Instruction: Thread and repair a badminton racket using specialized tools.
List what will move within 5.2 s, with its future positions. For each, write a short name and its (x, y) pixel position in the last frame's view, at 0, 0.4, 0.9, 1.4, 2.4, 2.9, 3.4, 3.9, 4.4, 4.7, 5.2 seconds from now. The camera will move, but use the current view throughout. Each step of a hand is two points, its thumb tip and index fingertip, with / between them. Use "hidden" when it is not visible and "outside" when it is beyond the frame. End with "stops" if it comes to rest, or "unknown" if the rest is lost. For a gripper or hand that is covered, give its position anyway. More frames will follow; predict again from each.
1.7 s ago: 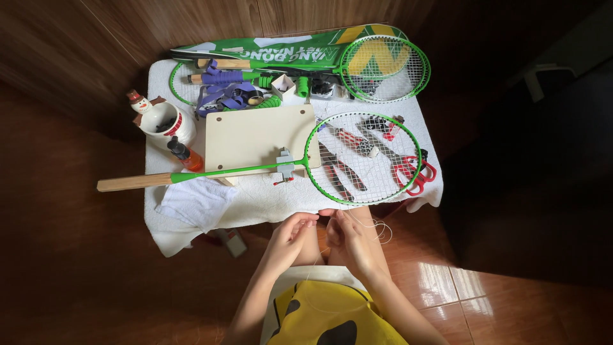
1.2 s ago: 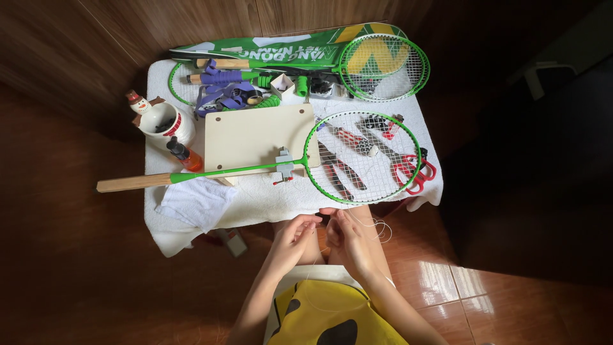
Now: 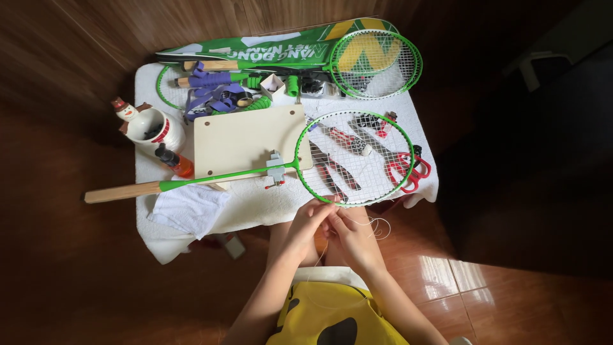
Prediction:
white racket string: (369, 224) (365, 224) (366, 222) (367, 218) (372, 219) (368, 219) (371, 221) (350, 236) (336, 227) stops
left hand: (333, 206)/(340, 202) (328, 198)/(335, 202) (322, 194)/(334, 198) (333, 194)/(338, 204) (333, 194)/(343, 202) (330, 192)/(342, 195) (329, 198)/(327, 190) (325, 198)/(314, 194) (325, 196)/(321, 188) (324, 187)/(326, 181) (321, 185)/(326, 183)
right hand: (332, 212)/(323, 216) (334, 216)/(327, 219) (333, 217)/(325, 222) (333, 212)/(328, 220) (338, 213)/(336, 214) (337, 210)/(330, 215) (343, 240)/(341, 221) (334, 193)/(332, 187) (324, 178)/(324, 176) (320, 176)/(318, 171) (331, 168)/(332, 159)

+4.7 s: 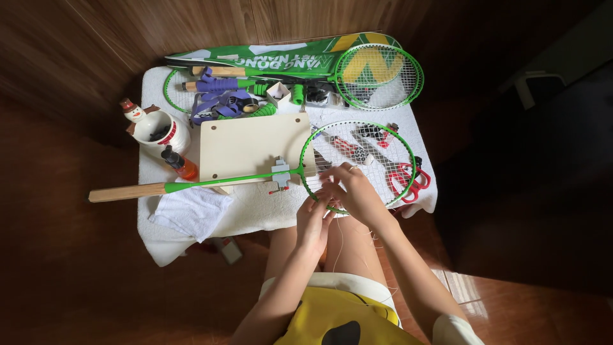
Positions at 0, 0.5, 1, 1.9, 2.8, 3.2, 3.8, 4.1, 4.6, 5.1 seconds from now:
left hand: (327, 196)/(329, 190) (324, 194)/(329, 193) (328, 196)/(327, 191) (318, 187)/(324, 183) stops
right hand: (325, 186)/(323, 180) (336, 178)/(337, 170) (338, 181)/(334, 173) (328, 176)/(326, 173) (336, 168)/(337, 152) (334, 171)/(335, 155) (333, 172)/(331, 158) (330, 179)/(329, 173) (331, 179)/(327, 174) (331, 173)/(331, 166)

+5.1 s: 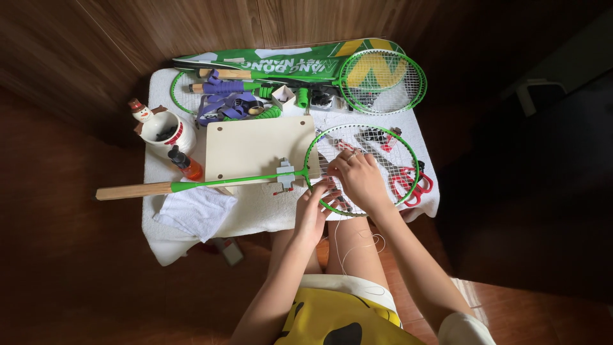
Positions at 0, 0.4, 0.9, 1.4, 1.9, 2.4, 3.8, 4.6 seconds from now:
white racket string: (351, 248) (351, 247) (351, 247) (350, 248) (349, 242) (347, 239) stops
left hand: (323, 184)/(327, 181) (325, 179)/(327, 179) (322, 179)/(320, 174) (320, 180)/(316, 172) (329, 174)/(331, 171) (321, 173)/(326, 175) (322, 163)/(326, 164) (317, 161)/(324, 165)
right hand: (334, 173)/(334, 167) (336, 171)/(336, 163) (337, 167)/(336, 157) (333, 175)/(332, 169) (339, 168)/(338, 160) (339, 167)/(339, 151) (336, 163)/(334, 157) (335, 157)/(333, 139)

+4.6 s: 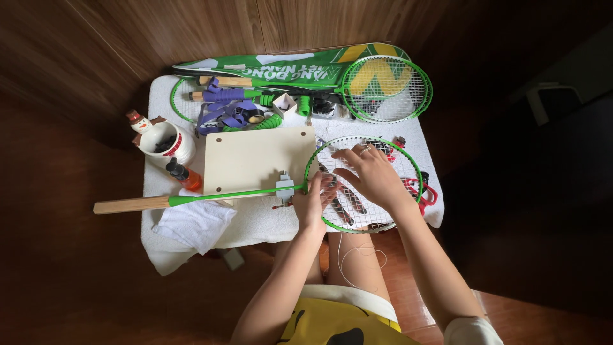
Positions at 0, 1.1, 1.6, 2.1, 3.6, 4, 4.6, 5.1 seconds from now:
right hand: (337, 172)/(335, 154) (336, 172)/(331, 162) (336, 177)/(322, 169) (338, 182)/(327, 165) (333, 181)/(322, 166) (332, 190)/(326, 164) (338, 176)/(330, 165) (336, 184)/(324, 166)

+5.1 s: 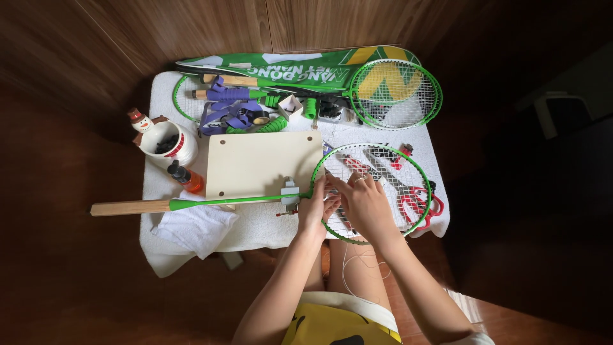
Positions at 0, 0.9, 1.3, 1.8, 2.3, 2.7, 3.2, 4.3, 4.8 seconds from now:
left hand: (322, 180)/(330, 183) (321, 180)/(328, 177) (324, 178)/(331, 178) (324, 180)/(330, 180) (322, 180)/(329, 175) (321, 180)/(330, 175) (324, 214)/(338, 208) (328, 166)/(332, 163) (329, 164)/(329, 167)
right hand: (342, 194)/(330, 175) (343, 198)/(330, 175) (347, 184)/(338, 169) (342, 192)/(331, 177) (342, 188)/(335, 170) (333, 172)/(334, 165) (351, 159)/(350, 151) (362, 158)/(359, 145) (361, 159)/(357, 149)

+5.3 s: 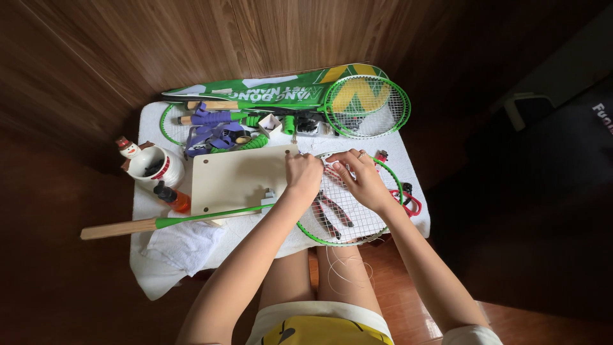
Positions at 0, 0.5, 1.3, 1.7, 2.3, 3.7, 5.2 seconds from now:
left hand: (311, 174)/(313, 172) (314, 178)/(311, 174) (316, 174)/(314, 173) (314, 161)/(313, 159) (305, 167)/(310, 164) (308, 167)/(316, 156) (306, 168)/(310, 157)
right hand: (334, 168)/(330, 162) (331, 169)/(329, 163) (328, 168)/(323, 159) (316, 172)/(315, 163) (324, 145)/(323, 147) (320, 171)/(330, 172) (322, 175)/(330, 177)

